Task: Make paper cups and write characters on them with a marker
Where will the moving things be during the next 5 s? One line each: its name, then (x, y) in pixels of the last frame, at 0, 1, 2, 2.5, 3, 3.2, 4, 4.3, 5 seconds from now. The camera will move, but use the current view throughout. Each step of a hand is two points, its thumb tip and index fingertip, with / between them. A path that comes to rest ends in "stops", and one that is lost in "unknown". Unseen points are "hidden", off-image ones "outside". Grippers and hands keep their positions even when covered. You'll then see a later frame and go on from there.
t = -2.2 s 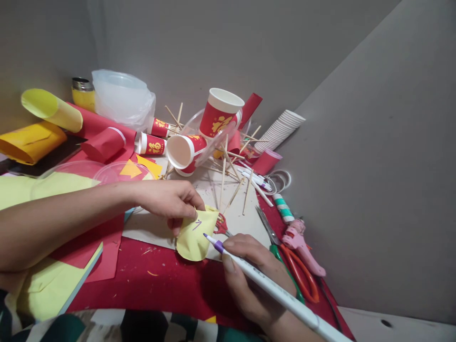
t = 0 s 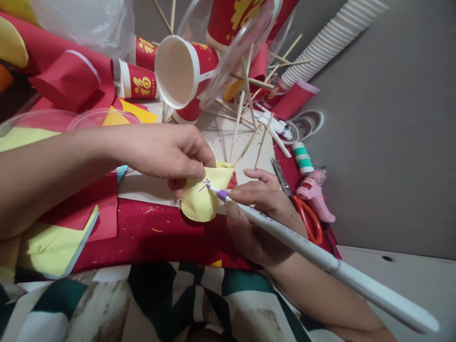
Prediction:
white marker with purple tip: (313, 254) (317, 258) (323, 259) (317, 257) (315, 258) (323, 258) (318, 254) stops
right hand: (228, 201)/(229, 207) (226, 208)/(228, 214) (234, 208)/(235, 211) (229, 206)/(231, 209) (227, 208)/(229, 211) (233, 209)/(233, 212) (232, 200)/(233, 203) stops

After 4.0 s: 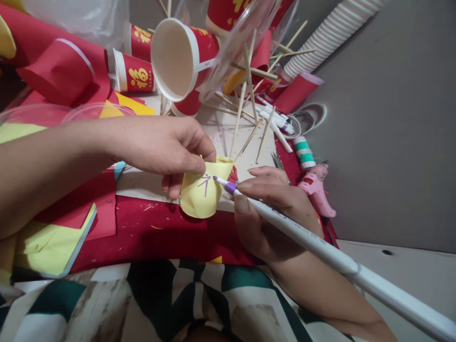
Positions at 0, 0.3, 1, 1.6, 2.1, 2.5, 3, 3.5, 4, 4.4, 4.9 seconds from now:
white marker with purple tip: (324, 252) (325, 252) (322, 253) (326, 250) (330, 244) (331, 262) (326, 260) (322, 255) (327, 253) (333, 258) (323, 265)
left hand: (208, 179)/(210, 190) (210, 181)/(207, 191) (214, 177)/(204, 193) (215, 178)/(209, 190) (215, 181)/(208, 192) (215, 179)/(206, 193) (217, 183)/(205, 190) stops
right hand: (233, 196)/(235, 200) (232, 197)/(233, 199) (233, 195)/(233, 201) (238, 196)/(238, 201) (239, 194)/(244, 193) (243, 204)/(244, 208) (232, 202)/(236, 207) (233, 199)/(235, 205) (238, 197)/(237, 203) (239, 204)/(242, 206) (229, 202)/(236, 210)

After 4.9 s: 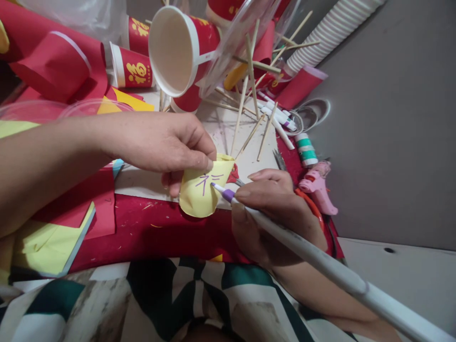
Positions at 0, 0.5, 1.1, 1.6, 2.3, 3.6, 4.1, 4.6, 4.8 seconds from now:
white marker with purple tip: (328, 266) (324, 263) (323, 261) (331, 266) (324, 261) (334, 244) stops
left hand: (214, 182)/(201, 188) (215, 173)/(202, 184) stops
right hand: (230, 200)/(237, 208) (232, 200)/(235, 207) (231, 201)/(232, 211) (234, 205)/(238, 215) (230, 201)/(235, 206) (241, 194)/(241, 202) (240, 193)/(242, 198) (239, 198)/(241, 208) (238, 200)/(239, 209)

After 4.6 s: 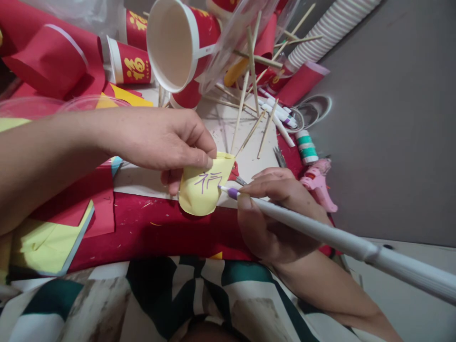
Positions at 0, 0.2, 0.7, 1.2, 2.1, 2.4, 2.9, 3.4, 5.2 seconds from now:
yellow paper cup: (203, 185) (203, 185) (203, 185) (204, 186) (204, 185) (204, 186) (203, 185) (203, 186) (219, 203)
white marker with purple tip: (336, 238) (335, 240) (329, 258) (327, 254) (330, 254) (328, 252) (327, 260) (320, 260) (337, 200)
left hand: (214, 175)/(202, 186) (213, 173)/(202, 188) (210, 176)/(201, 183) (207, 176)/(203, 180) (211, 176)/(201, 185) (212, 177)/(203, 188) (210, 175)/(199, 182) (211, 175)/(202, 184) (218, 170)/(230, 159)
right hand: (240, 196)/(242, 206) (238, 197)/(239, 207) (236, 203)/(238, 212) (235, 199)/(237, 205) (234, 198)/(238, 204) (236, 199)/(236, 206) (234, 204)/(236, 212) (229, 204)/(229, 214) (280, 169)/(277, 134)

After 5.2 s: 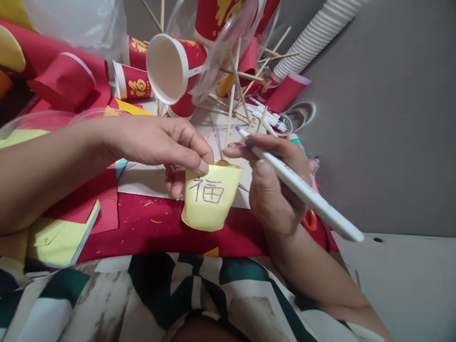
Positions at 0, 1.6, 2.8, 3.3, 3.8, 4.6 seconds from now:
yellow paper cup: (209, 196) (210, 207) hidden (221, 201) (191, 181) (198, 180)
white marker with purple tip: (299, 186) (277, 208) hidden (310, 203) (304, 206) (296, 211)
left hand: (208, 167)/(218, 158) (211, 181)/(215, 194) (242, 152)/(242, 148) (231, 177)/(225, 185) (205, 161)/(202, 169) (198, 170)/(209, 175)
right hand: (257, 165)/(252, 136) (236, 173)/(237, 155) unknown

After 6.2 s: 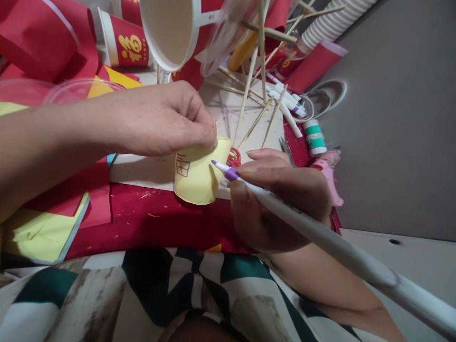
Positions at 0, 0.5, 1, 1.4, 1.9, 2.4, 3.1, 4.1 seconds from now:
yellow paper cup: (200, 172) (204, 171) (208, 171) (213, 202) (214, 207) (216, 205) (214, 215) (202, 163)
white marker with purple tip: (331, 242) (332, 241) hidden (343, 194) (337, 206) (334, 213) (312, 230) hidden
right hand: (228, 185)/(239, 185) (246, 191)/(246, 191) unknown

